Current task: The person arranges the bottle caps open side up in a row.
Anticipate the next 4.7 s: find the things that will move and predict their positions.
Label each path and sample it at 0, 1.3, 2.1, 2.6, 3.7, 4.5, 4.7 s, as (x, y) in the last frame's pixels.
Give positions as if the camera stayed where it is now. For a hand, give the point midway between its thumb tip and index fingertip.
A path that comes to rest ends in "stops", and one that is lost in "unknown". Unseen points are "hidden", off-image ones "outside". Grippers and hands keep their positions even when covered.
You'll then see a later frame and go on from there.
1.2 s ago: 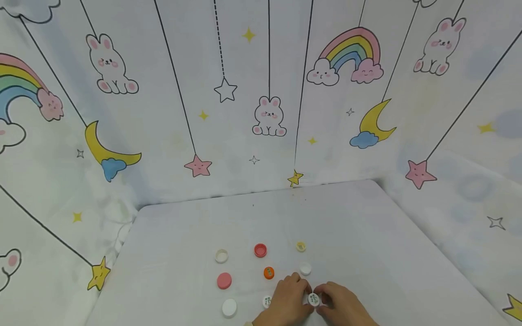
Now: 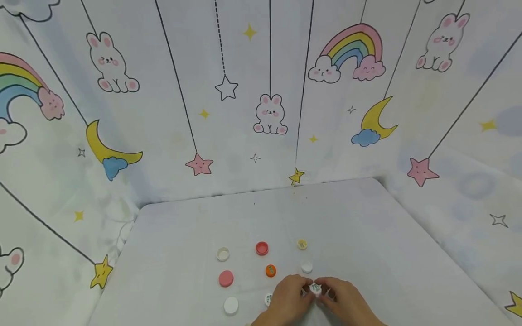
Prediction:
left hand: (316, 291) (317, 284) (315, 290) (313, 296) (294, 292) (269, 302) (268, 303)
right hand: (318, 294) (317, 291) (318, 291) (316, 297) (305, 293) (275, 300) (272, 302)

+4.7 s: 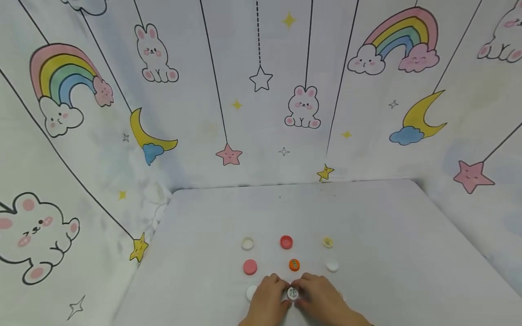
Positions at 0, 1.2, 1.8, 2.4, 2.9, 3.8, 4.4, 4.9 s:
white bottle cap with dark print: (293, 292) (295, 286) (296, 282) (296, 283) (297, 282) (296, 291) stops
left hand: (291, 298) (294, 289) (296, 284) (296, 282) (296, 284) (295, 294) (295, 292) (291, 266)
right hand: (296, 297) (296, 289) (300, 285) (296, 285) (298, 284) (297, 294) (298, 293) (302, 273)

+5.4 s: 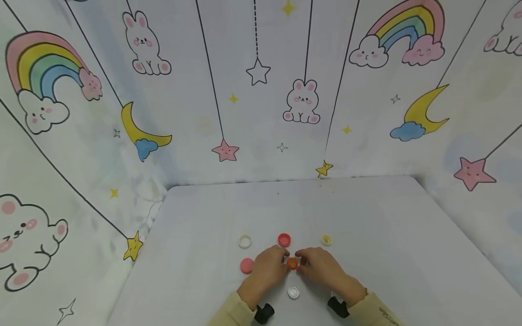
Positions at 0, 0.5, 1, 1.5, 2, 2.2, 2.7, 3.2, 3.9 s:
right hand: (298, 265) (295, 265) (292, 264) (294, 257) (294, 254) (293, 256) (293, 258) (292, 268) (292, 268)

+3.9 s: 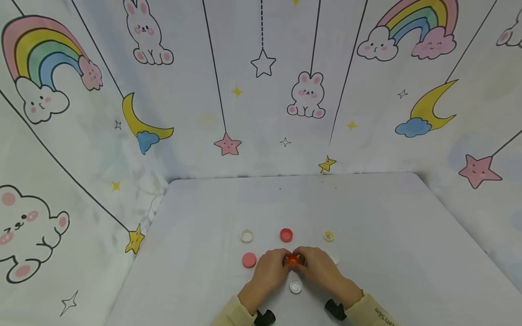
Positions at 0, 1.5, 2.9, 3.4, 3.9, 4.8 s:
left hand: (292, 262) (250, 257) (245, 262) (245, 261) (244, 259) (242, 253)
right hand: (294, 264) (267, 260) (251, 260) (251, 259) (248, 257) (248, 253)

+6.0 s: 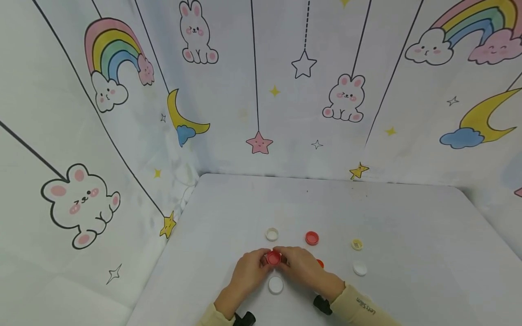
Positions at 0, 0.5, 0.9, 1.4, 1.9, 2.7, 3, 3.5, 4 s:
left hand: (272, 260) (272, 264) (268, 259) (268, 277) (269, 290) (270, 287) (270, 284) (268, 281) (265, 278)
right hand: (277, 259) (277, 262) (278, 261) (281, 276) (278, 289) (275, 288) (274, 285) (271, 280) (270, 282)

